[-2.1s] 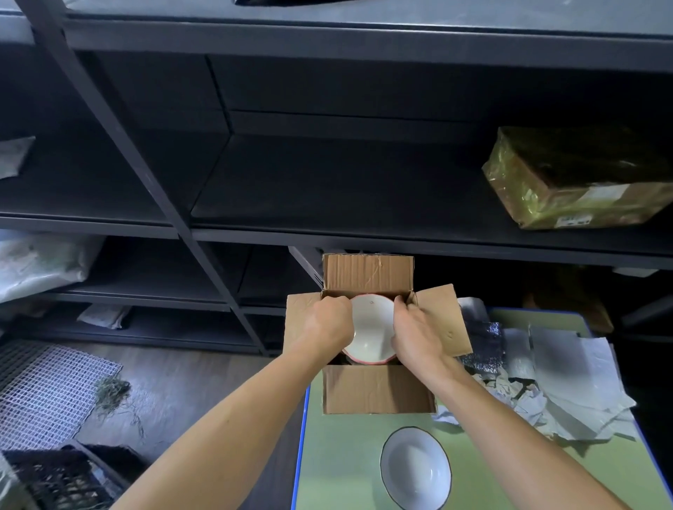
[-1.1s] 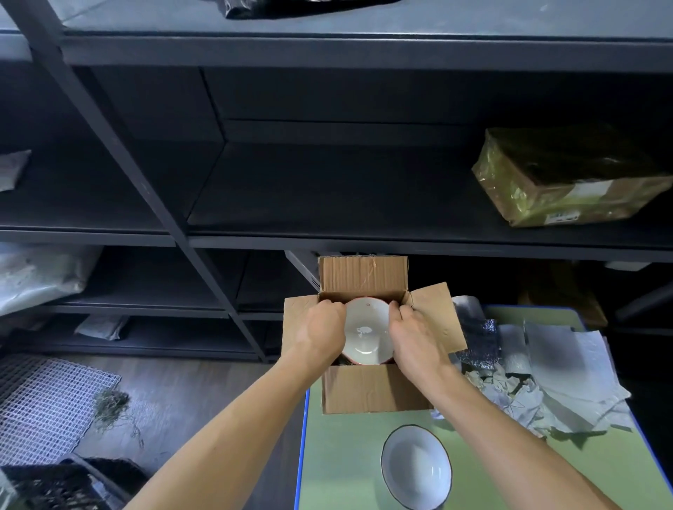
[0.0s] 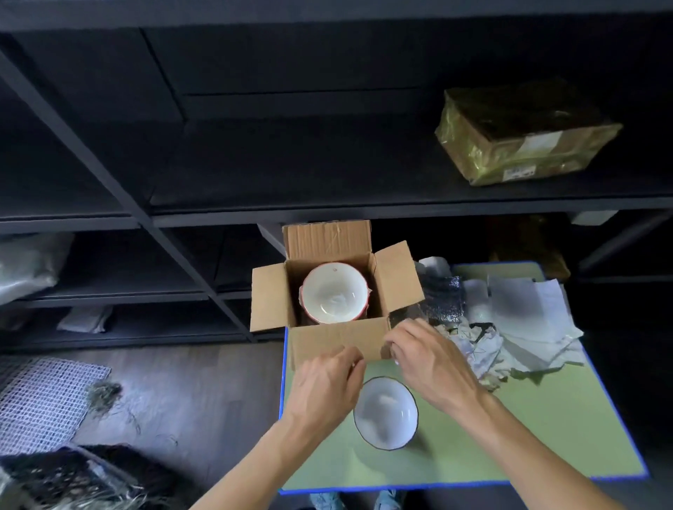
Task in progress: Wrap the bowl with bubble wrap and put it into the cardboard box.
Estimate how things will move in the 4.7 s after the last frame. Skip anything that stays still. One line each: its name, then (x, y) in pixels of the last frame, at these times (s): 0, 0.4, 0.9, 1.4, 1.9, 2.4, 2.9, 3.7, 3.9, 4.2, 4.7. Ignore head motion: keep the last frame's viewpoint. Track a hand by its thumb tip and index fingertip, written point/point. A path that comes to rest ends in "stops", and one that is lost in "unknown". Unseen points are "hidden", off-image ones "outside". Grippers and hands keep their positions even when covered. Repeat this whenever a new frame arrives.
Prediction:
white bowl with brown rim: (386, 413) (386, 413) (386, 413) (386, 413) (386, 413) (386, 413) (386, 413) (385, 412) (386, 411) (418, 418) (377, 352)
white bubble wrap sheet: (526, 312) (526, 312) (526, 312) (526, 312) (542, 302) (544, 296) (452, 331) (339, 347) (341, 351) (346, 351) (380, 403)
left hand: (359, 361)/(355, 369) (382, 390)/(379, 384) (493, 345)/(484, 340) (515, 322)/(509, 313) (519, 314)/(510, 305) (539, 285)/(503, 235) (422, 307)/(406, 283) (301, 324)/(299, 320) (301, 329)/(300, 324) (307, 328)/(307, 337) (337, 340)/(356, 336)
right hand: (403, 350)/(388, 349) (432, 376)/(418, 372) (543, 361)/(529, 346) (571, 333)/(561, 323) (594, 319)/(590, 302) (612, 300)/(610, 288) (478, 301)/(474, 276) (403, 392)/(404, 377) (417, 406)/(402, 378) (450, 395)/(420, 383) (411, 335)/(388, 322)

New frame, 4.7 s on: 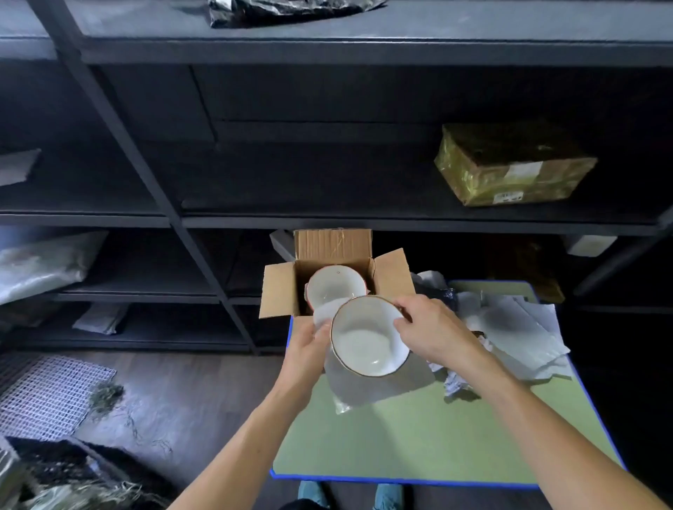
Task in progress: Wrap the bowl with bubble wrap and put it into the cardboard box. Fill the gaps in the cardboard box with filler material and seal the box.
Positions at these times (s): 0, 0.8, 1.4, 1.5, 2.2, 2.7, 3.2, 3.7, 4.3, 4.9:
white bowl with brown rim: (370, 335) (364, 315) (342, 275) (337, 273) (336, 289) stops
white bubble wrap sheet: (370, 383) (363, 359) (346, 312) (336, 311) hidden hidden hidden hidden (364, 292) (364, 292)
left hand: (335, 319)/(352, 316) (346, 307)/(354, 298) (314, 253)/(326, 273) (309, 255)/(309, 282) (308, 272)/(313, 271) (311, 276)/(313, 277) (313, 274)/(314, 272) (314, 277)/(316, 275) (431, 314)/(423, 320) (476, 345)/(473, 336)
right hand: (400, 319)/(381, 309) (385, 304)/(386, 315) (367, 261)/(354, 258) (362, 258)/(352, 255) (360, 284)/(356, 271) (366, 290)/(362, 264) (370, 291)/(364, 262) (369, 292)/(363, 270) (455, 320)/(445, 316) (539, 370)/(529, 353)

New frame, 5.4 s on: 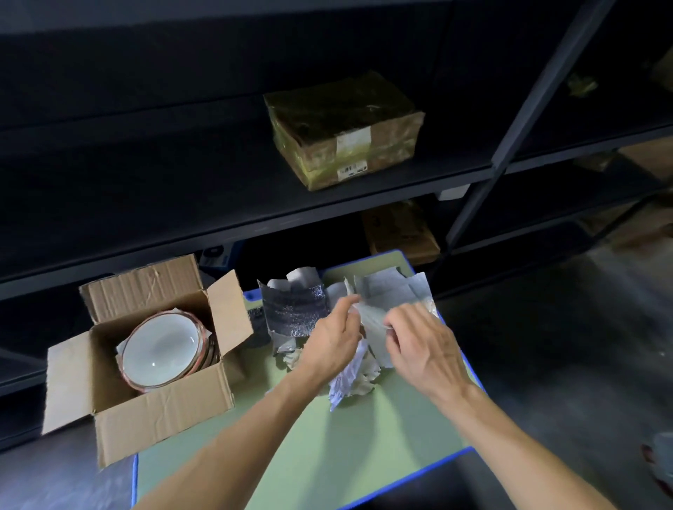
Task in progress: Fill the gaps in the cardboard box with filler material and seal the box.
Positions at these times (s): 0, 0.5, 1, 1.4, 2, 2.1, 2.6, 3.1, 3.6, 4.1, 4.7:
white bubble wrap sheet: (373, 321) (340, 324) (337, 335) (315, 363) (308, 321) (295, 325) (224, 308) (194, 328) (190, 322) (178, 310) (191, 320)
white bubble wrap sheet: hidden (380, 310) (365, 377) (387, 341) (378, 340) stops
left hand: (358, 310)/(361, 299) (307, 340)/(303, 298) (292, 350)/(301, 344) (268, 365)/(274, 372) (256, 342)/(262, 343) (243, 340)/(246, 340) (172, 336)/(180, 321) (192, 344)/(202, 342) (185, 344)/(195, 336) (191, 362)/(189, 376) (154, 314)/(167, 311)
right hand: (395, 331)/(394, 331) (373, 347)/(372, 341) (387, 334)/(380, 335) (422, 320)/(418, 324) (326, 323)/(330, 324) (312, 324)/(311, 315) (237, 282)/(210, 268) (195, 294)/(173, 304) (177, 306)/(181, 309) (184, 298)/(182, 305) (197, 320)/(204, 310)

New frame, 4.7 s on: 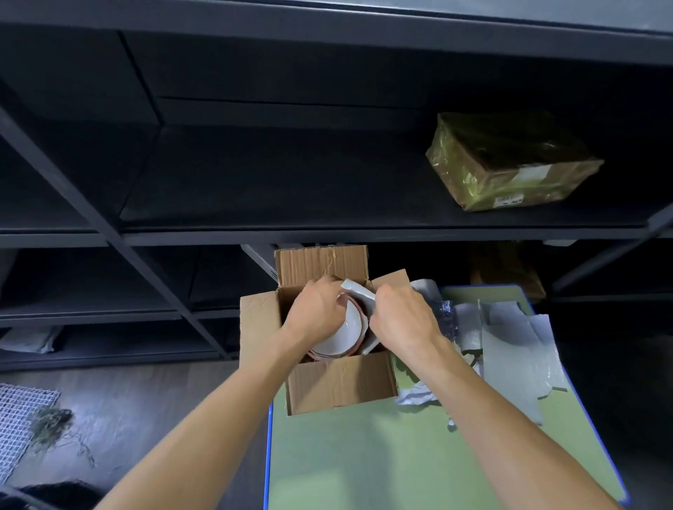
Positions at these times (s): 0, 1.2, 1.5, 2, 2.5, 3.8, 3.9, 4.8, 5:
white bowl with brown rim: (335, 328) (345, 332) (348, 330) (348, 332) (348, 332) (348, 332) (348, 332) (324, 318) (324, 318)
white bubble wrap sheet: (363, 305) (369, 325) stops
white bubble wrap sheet: (512, 367) (512, 367) (512, 367) (512, 367) (512, 367) (394, 300) (395, 290) (399, 301) (394, 304)
left hand: (340, 292)/(342, 292) (355, 299)/(371, 299) (352, 302)/(370, 290) (486, 375)/(477, 374) (487, 371)/(480, 372) (353, 298)/(353, 291) (351, 298)/(350, 293) (379, 305)/(367, 306) (362, 301)/(355, 316)
right hand: (384, 308)/(385, 301) (391, 337)/(389, 325) (414, 319)/(410, 317) (512, 372)/(503, 365) (527, 397)/(522, 381) (433, 309)/(432, 283) (421, 309)/(418, 292) (444, 292)/(435, 285) (437, 296)/(426, 289)

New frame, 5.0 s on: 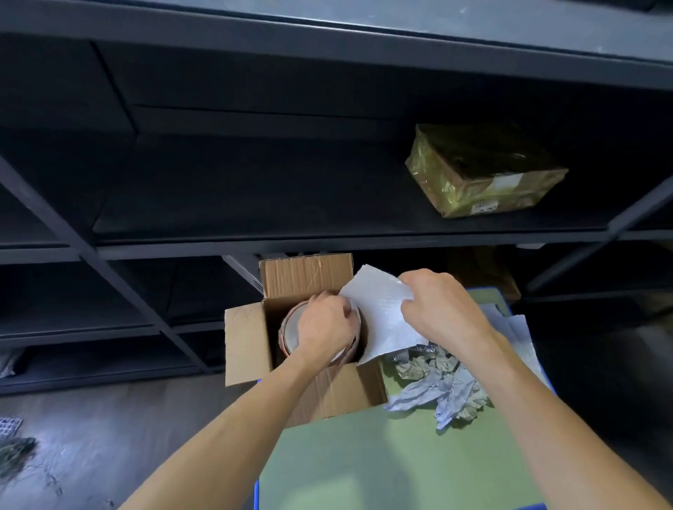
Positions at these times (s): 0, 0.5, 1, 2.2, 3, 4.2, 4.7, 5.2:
white bubble wrap sheet: (382, 312) (369, 317) (354, 314) (354, 324) (352, 314) stops
white bubble wrap sheet: (499, 347) (499, 347) (499, 347) (499, 347) (499, 347) (507, 363) (521, 353) (434, 349)
left hand: (349, 309)/(343, 325) (344, 314)/(345, 332) (354, 311)/(349, 326) (343, 320)/(347, 328) (476, 369)/(474, 375) (502, 366)/(495, 347) (511, 344)/(505, 346) (418, 338)/(425, 337)
right hand: (423, 303)/(413, 296) (398, 306)/(394, 303) (365, 311)/(364, 313) (364, 321)/(364, 318) (512, 381)/(506, 371) (536, 392)/(533, 389) (567, 366)/(579, 370) (462, 329)/(458, 326)

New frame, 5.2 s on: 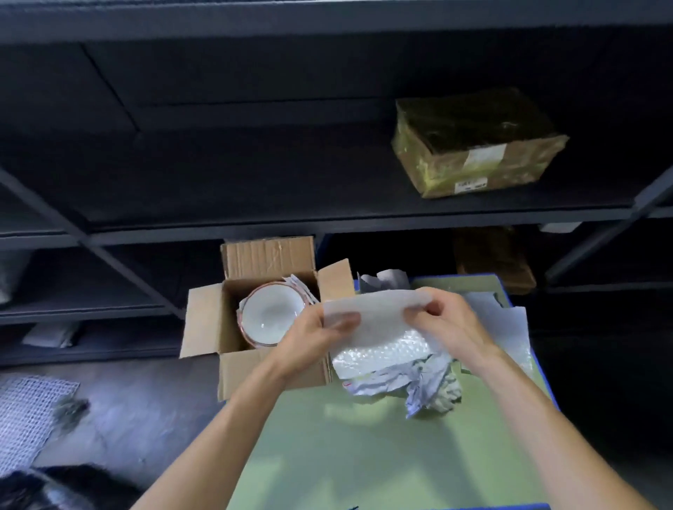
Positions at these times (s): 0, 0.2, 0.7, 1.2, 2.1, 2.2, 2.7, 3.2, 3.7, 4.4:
white bubble wrap sheet: (379, 333) (301, 307) (208, 299) (230, 303) (232, 317) (237, 317) (236, 318) (237, 310) stops
left hand: (352, 320)/(361, 319) (262, 303)/(280, 303) (167, 298)/(198, 290) (197, 304)/(210, 302) (221, 299)/(224, 308) (223, 303)/(230, 308) (230, 294)/(230, 305) (272, 308)/(270, 327) (437, 340)/(434, 343) (474, 356)/(469, 347)
right hand: (406, 312)/(401, 310) (361, 296)/(350, 286) (289, 321)/(279, 309) (292, 331)/(279, 323) (280, 332)/(268, 326) (268, 333)/(257, 325) (270, 334)/(261, 334) (313, 336)/(298, 331) (483, 367)/(476, 350) (533, 375)/(527, 374)

